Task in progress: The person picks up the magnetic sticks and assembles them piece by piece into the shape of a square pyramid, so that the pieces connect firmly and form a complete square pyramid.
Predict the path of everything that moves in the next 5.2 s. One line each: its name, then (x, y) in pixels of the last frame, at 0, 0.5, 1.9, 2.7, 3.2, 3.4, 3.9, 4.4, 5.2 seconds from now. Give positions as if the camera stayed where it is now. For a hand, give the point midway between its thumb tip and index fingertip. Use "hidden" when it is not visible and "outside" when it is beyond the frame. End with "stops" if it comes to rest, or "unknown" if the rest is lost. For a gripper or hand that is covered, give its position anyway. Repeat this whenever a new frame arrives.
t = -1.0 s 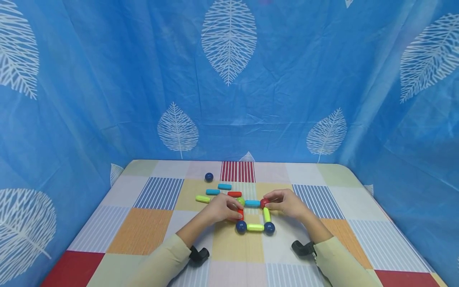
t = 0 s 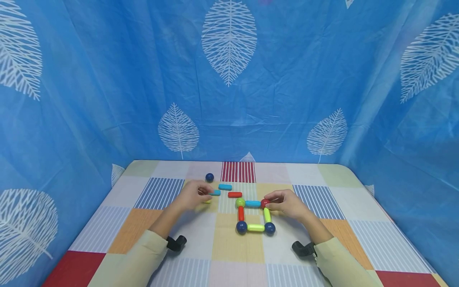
red magnetic stick: (241, 214) (241, 214) (241, 214) (241, 214) (241, 214) (241, 214) (242, 216) (248, 223) (247, 223)
yellow-green magnetic stick: (207, 201) (205, 200) (234, 210) (243, 218) (243, 219) (243, 219) (247, 222) (260, 225) (260, 225)
left hand: (214, 197) (209, 202) (237, 212) (246, 220) (243, 213) (240, 205) (243, 205) (241, 216) (235, 199)
right hand: (267, 204) (267, 204) (267, 204) (266, 204) (267, 205) (266, 218) (268, 224) (275, 216) (275, 216)

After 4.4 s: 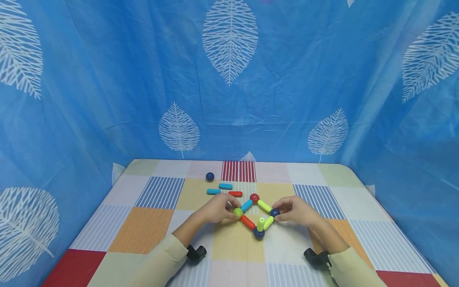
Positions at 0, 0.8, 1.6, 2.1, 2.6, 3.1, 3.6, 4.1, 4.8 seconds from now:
light blue magnetic stick: (214, 191) (214, 191) (214, 191) (215, 191) (216, 191) (226, 194) (232, 196) (238, 203) (239, 204)
left hand: (242, 215) (235, 198) (221, 190) (220, 193) (220, 193) (231, 195) (235, 199) (241, 203) (242, 205)

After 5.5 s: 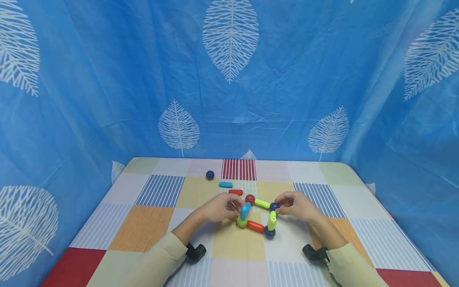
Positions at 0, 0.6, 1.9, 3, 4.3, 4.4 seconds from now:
red magnetic stick: (255, 226) (256, 227) (269, 222) stops
yellow-green magnetic stick: (272, 221) (273, 222) (277, 205) stops
light blue magnetic stick: (243, 214) (244, 215) (262, 224) stops
left hand: (243, 213) (248, 198) (241, 208) (241, 194) stops
right hand: (278, 209) (272, 231) (276, 215) stops

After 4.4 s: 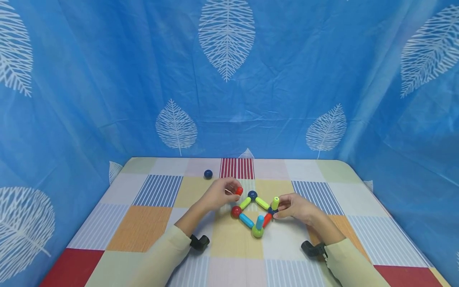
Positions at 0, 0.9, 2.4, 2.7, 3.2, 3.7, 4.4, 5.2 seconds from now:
red magnetic stick: (267, 219) (267, 219) (267, 209) (261, 201) (258, 200) stops
yellow-green magnetic stick: (275, 203) (275, 203) (268, 192) (255, 185) (250, 183) stops
light blue magnetic stick: (260, 222) (260, 222) (271, 216) (273, 202) (270, 199) stops
red magnetic stick: (237, 191) (237, 203) (242, 212) (252, 216) stops
left hand: (242, 195) (240, 204) (246, 196) (238, 203) (236, 205) (235, 204) (229, 183) (229, 184)
right hand: (275, 213) (275, 214) (270, 225) (273, 214) (269, 209) stops

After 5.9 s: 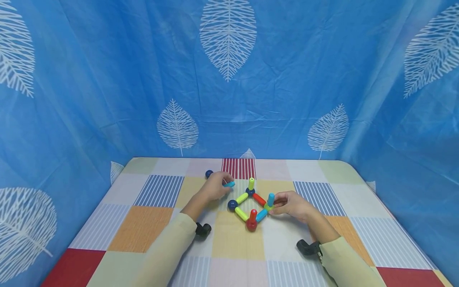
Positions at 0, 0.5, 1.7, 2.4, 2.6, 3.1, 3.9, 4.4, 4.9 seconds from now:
magnetic stick and ball frame: (251, 207) (251, 208) (251, 207) (251, 204) (250, 204) (243, 197) (240, 194) stops
red magnetic stick: (259, 199) (259, 199) (259, 199) (257, 196) (256, 195) (243, 186) (240, 184) stops
yellow-green magnetic stick: (251, 183) (251, 183) (251, 183) (247, 181) (248, 182) (232, 177) (229, 175) stops
light blue magnetic stick: (270, 199) (270, 199) (270, 199) (269, 194) (269, 194) (255, 178) (252, 176) stops
red magnetic stick: (253, 215) (253, 215) (253, 215) (257, 212) (256, 212) (257, 199) (254, 195) (250, 191) (248, 191)
light blue magnetic stick: (229, 185) (232, 185) (234, 197) (234, 198) (234, 197) (232, 197) (228, 195) (231, 189) (232, 190)
left hand: (234, 186) (237, 187) (237, 198) (234, 205) (235, 207) (232, 207) (230, 201) (233, 191) (235, 191)
right hand: (271, 210) (271, 210) (271, 210) (273, 211) (262, 224) (258, 209) (255, 202) (251, 194) (248, 193)

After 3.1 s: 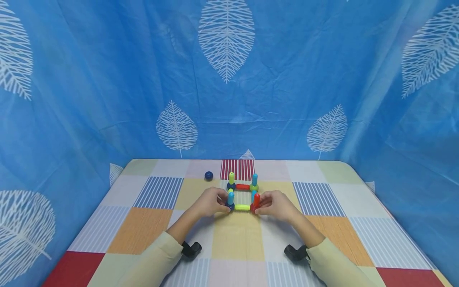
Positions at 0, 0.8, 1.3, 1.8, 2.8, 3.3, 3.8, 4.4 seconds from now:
red magnetic stick: (257, 200) (253, 196) (249, 192) stops
left hand: (231, 208) (230, 202) (232, 192) (234, 192) (235, 181) (235, 183) (223, 176) (214, 172)
right hand: (258, 210) (254, 203) (250, 195) (248, 194) (249, 182) (248, 183) (252, 184) (254, 197)

